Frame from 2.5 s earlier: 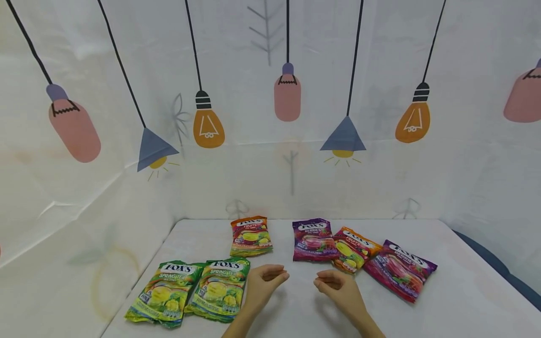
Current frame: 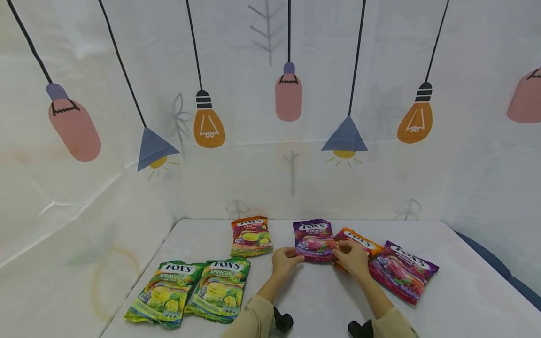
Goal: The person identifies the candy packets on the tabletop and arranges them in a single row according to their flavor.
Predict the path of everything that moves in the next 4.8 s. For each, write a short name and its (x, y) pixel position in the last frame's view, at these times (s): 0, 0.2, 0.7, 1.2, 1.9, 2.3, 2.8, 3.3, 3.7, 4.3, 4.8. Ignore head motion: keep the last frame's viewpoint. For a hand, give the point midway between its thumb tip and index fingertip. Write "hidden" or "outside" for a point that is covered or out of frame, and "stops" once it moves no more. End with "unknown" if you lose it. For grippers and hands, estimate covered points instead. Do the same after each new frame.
purple Fox's berries candy packet: (314, 241) (315, 241) (314, 243) (314, 244) (313, 248) (313, 249) (314, 252) (314, 253) (312, 258) (306, 266) (294, 272)
left hand: (301, 257) (300, 257) (298, 255) (300, 256) (299, 258) (298, 260) (298, 264) (298, 265) (295, 270) (287, 280) (276, 285)
right hand: (339, 251) (339, 252) (336, 251) (334, 250) (333, 254) (333, 257) (334, 261) (336, 262) (334, 268) (328, 277) (316, 284)

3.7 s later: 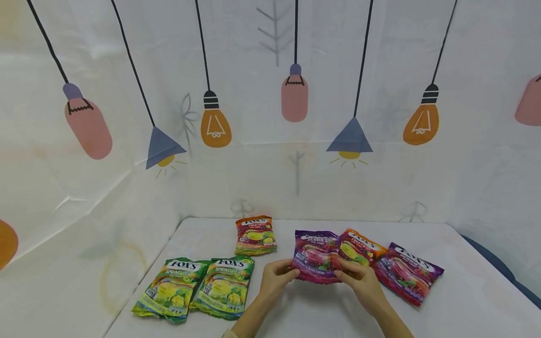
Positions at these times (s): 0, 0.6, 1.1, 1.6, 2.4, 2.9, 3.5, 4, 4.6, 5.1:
purple Fox's berries candy packet: (316, 257) (310, 265) (298, 271) (286, 273) (274, 278) (273, 277) (275, 282) stops
left hand: (299, 269) (291, 278) (280, 284) (269, 287) (256, 291) (254, 291) (253, 300) (253, 302) stops
right hand: (338, 268) (332, 277) (320, 283) (307, 285) (293, 287) (292, 289) (293, 304) (294, 308) (296, 311) (294, 312)

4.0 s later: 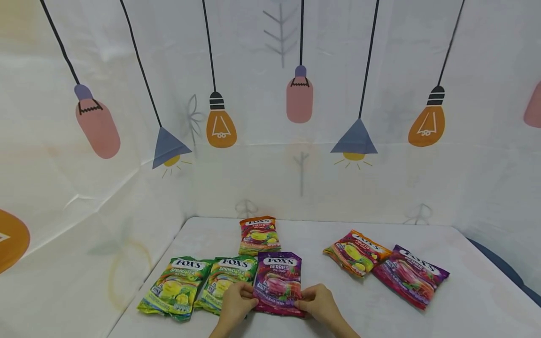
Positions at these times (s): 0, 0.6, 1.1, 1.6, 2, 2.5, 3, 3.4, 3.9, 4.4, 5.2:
left hand: (256, 302) (255, 305) (255, 306) (255, 307) (255, 306) (263, 296) (274, 295) (283, 293) (289, 291) (297, 289) (311, 287)
right hand: (297, 308) (299, 312) (298, 313) (298, 312) (298, 312) (300, 304) (301, 296) (307, 293) (316, 292) (324, 290) (339, 289)

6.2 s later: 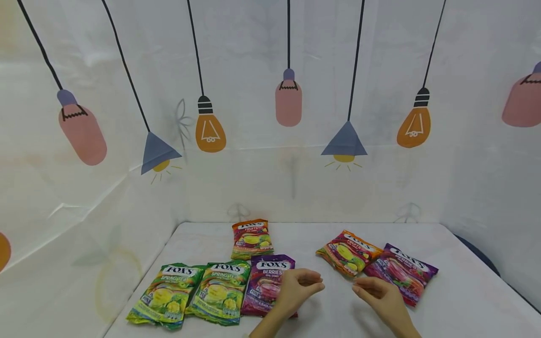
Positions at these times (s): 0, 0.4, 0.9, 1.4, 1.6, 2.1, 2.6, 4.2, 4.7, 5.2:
purple Fox's berries candy packet: (402, 273) (402, 273) (402, 273) (402, 273) (402, 273) (402, 273) (401, 273) (395, 293) (395, 293) (382, 286)
left hand: (326, 284) (335, 280) (342, 277) (351, 276) (356, 274) (363, 273) (365, 273) (376, 289) (374, 294) (364, 291)
right hand: (357, 288) (369, 283) (381, 281) (396, 283) (404, 283) (421, 287) (426, 298) unknown

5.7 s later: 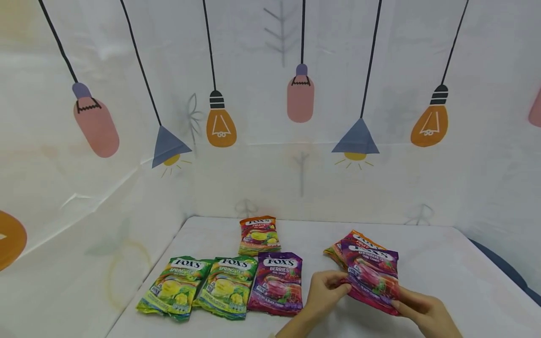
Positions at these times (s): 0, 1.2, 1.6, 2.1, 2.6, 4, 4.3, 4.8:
purple Fox's berries candy packet: (370, 274) (332, 275) (328, 280) (328, 282) (327, 280) (328, 284) stops
left hand: (355, 286) (319, 287) (316, 292) (316, 290) (314, 296) (312, 303) (312, 303) (311, 288)
right hand: (398, 297) (355, 293) (350, 296) (350, 299) (349, 302) (355, 317) (355, 318) (360, 294)

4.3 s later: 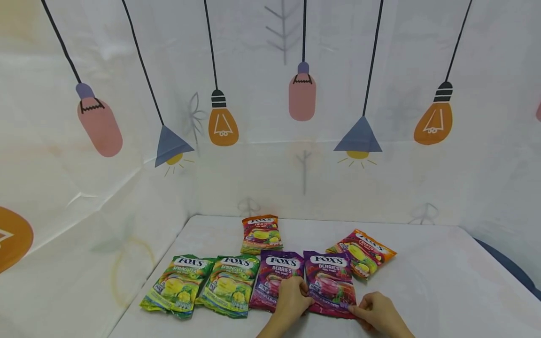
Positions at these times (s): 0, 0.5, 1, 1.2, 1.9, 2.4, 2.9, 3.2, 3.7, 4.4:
orange Fox's fruits candy packet: (363, 253) (363, 253) (363, 253) (363, 253) (363, 253) (364, 253) (364, 251) (360, 243) (355, 242) (363, 244)
left hand: (314, 302) (313, 287) (324, 269) (327, 259) (329, 244) (341, 249) (339, 246) (340, 240) (338, 236) (346, 242)
right hand: (357, 318) (363, 294) (372, 280) (372, 279) (371, 280) (369, 280) (371, 274) (371, 264) (371, 256) (382, 256)

